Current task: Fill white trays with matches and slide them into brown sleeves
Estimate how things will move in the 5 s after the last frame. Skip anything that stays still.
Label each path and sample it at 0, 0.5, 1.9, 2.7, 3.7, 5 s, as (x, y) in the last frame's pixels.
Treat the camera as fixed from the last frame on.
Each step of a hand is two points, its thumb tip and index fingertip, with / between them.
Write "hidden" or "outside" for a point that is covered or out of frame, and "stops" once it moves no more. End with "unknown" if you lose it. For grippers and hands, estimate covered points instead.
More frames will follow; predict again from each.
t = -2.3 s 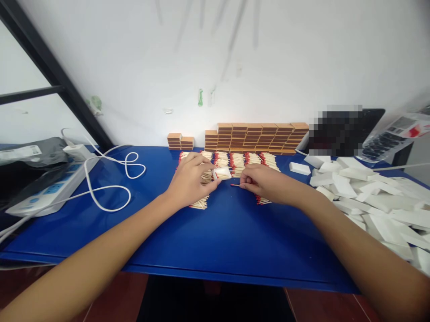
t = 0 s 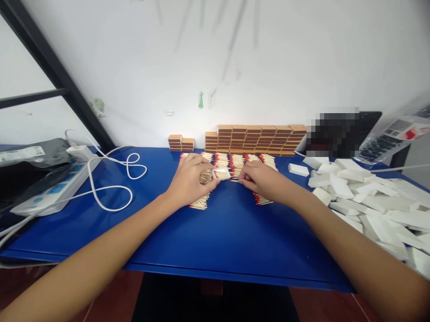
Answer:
white matchbox tray: (222, 174) (226, 179) (222, 173) (222, 175) (227, 181) (221, 173)
red-tipped matchstick: (235, 182) (233, 173) hidden hidden hidden hidden
left hand: (219, 180)/(216, 170) (224, 185)/(223, 175) (219, 180)/(217, 170) (220, 181)/(218, 171) (225, 186)/(225, 177) (218, 179)/(216, 168)

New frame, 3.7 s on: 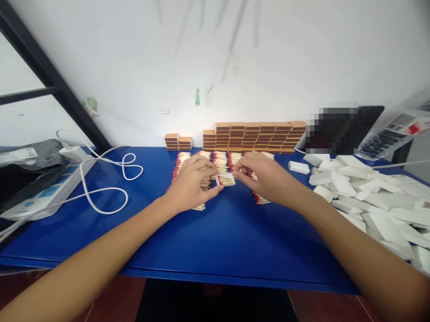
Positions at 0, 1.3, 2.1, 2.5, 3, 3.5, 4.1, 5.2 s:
white matchbox tray: (226, 180) (219, 172) (227, 180) (218, 166) (219, 168) (219, 169) (218, 170) (220, 172)
left hand: (224, 185)/(224, 176) (217, 178)/(215, 167) (225, 185)/(225, 175) (216, 174)/(213, 164) (217, 174)/(214, 165) (216, 175)/(214, 166) (216, 176)/(213, 167) (218, 178)/(216, 168)

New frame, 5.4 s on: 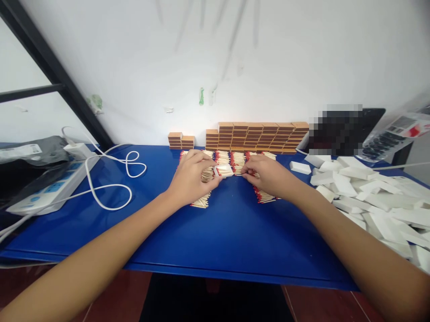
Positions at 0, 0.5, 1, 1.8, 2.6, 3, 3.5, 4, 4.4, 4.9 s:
white matchbox tray: (224, 171) (224, 171) (229, 179) (223, 169) (228, 177) (223, 170) stops
red-tipped matchstick: hidden (239, 179) (229, 175) hidden hidden hidden hidden hidden hidden hidden
left hand: (221, 177)/(219, 166) (220, 177)/(218, 167) (227, 184)/(228, 175) (220, 175)/(218, 166) (227, 183)/(228, 174) (221, 175)/(219, 166) stops
right hand: (244, 173)/(244, 177) (243, 176)/(246, 181) (234, 174)/(235, 178) (244, 174)/(246, 179) (234, 174)/(234, 178) (244, 167)/(245, 172) (243, 172)/(242, 176) (242, 173)/(243, 176) (243, 173)/(244, 177) (242, 174)/(245, 178)

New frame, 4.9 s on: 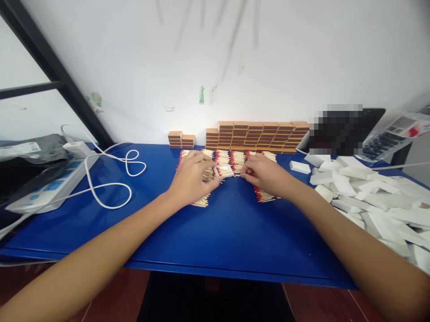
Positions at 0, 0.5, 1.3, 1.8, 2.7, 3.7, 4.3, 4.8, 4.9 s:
white matchbox tray: (224, 171) (227, 174) (222, 167) (223, 170) (227, 174) (223, 170) (224, 171) (230, 178) (230, 178)
left hand: (221, 177)/(219, 166) (224, 179)/(223, 170) (219, 173)/(216, 164) (220, 175)/(218, 166) (224, 179)/(224, 170) (219, 175)/(217, 166) (221, 177)/(219, 167) (229, 185)/(229, 175) (229, 184)/(229, 175)
right hand: (242, 173)/(245, 178) (238, 168)/(240, 171) (241, 171)/(242, 176) (241, 172)/(245, 176) (239, 166)/(239, 171) (242, 174)/(245, 177) (240, 168)/(244, 171) (233, 172)/(233, 177) (234, 172)/(233, 177)

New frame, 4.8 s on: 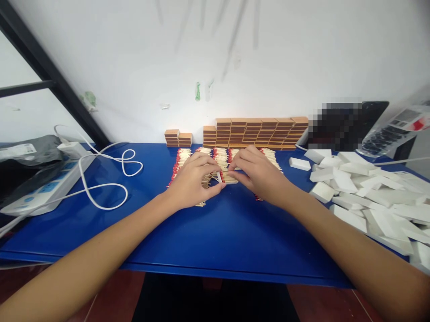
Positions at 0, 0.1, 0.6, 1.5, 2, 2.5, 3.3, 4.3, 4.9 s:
white matchbox tray: (227, 177) (227, 177) (225, 179) (228, 188) stops
left hand: (226, 184)/(226, 174) (225, 183)/(226, 174) (225, 184)/(225, 175) (224, 194)/(224, 186) (224, 195)/(222, 187) (224, 194)/(222, 185) (224, 193)/(222, 183) (224, 194)/(221, 187) (224, 194)/(222, 186)
right hand: (230, 171)/(231, 176) (231, 170)/(230, 175) (231, 176)/(224, 177) (229, 183)/(228, 186) (228, 184)/(230, 187) (230, 183)/(229, 186) (236, 186)/(237, 188) (230, 181)/(232, 184) (233, 182)/(222, 186)

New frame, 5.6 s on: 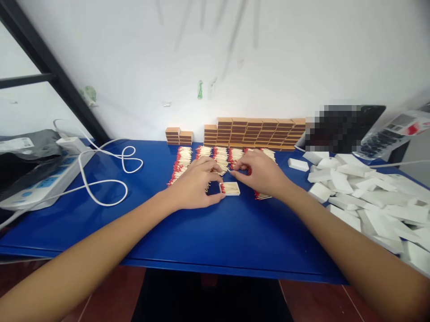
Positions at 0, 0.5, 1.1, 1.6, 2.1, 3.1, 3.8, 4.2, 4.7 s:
white matchbox tray: (230, 189) (230, 191) (231, 198) (221, 174) (216, 156) (215, 160) (217, 164) (217, 166) (226, 175)
small bunch of matches: hidden hidden hidden hidden (222, 181) (222, 183) (223, 183) (224, 178) (226, 172)
left hand: (224, 195)/(223, 187) (225, 198)/(225, 189) (224, 203)/(226, 194) (216, 178)/(216, 168) (211, 162)/(209, 155) (211, 164)/(209, 157) (212, 169)/(210, 162) (214, 173)/(213, 163) (223, 181)/(222, 172)
right hand: (232, 171)/(237, 173) (241, 169)/(245, 174) (224, 178)/(228, 183) (219, 178)/(224, 180) (226, 179)/(231, 183) (227, 181)/(229, 183) (228, 183)/(229, 186) (232, 174)/(233, 178) (230, 171)/(232, 174)

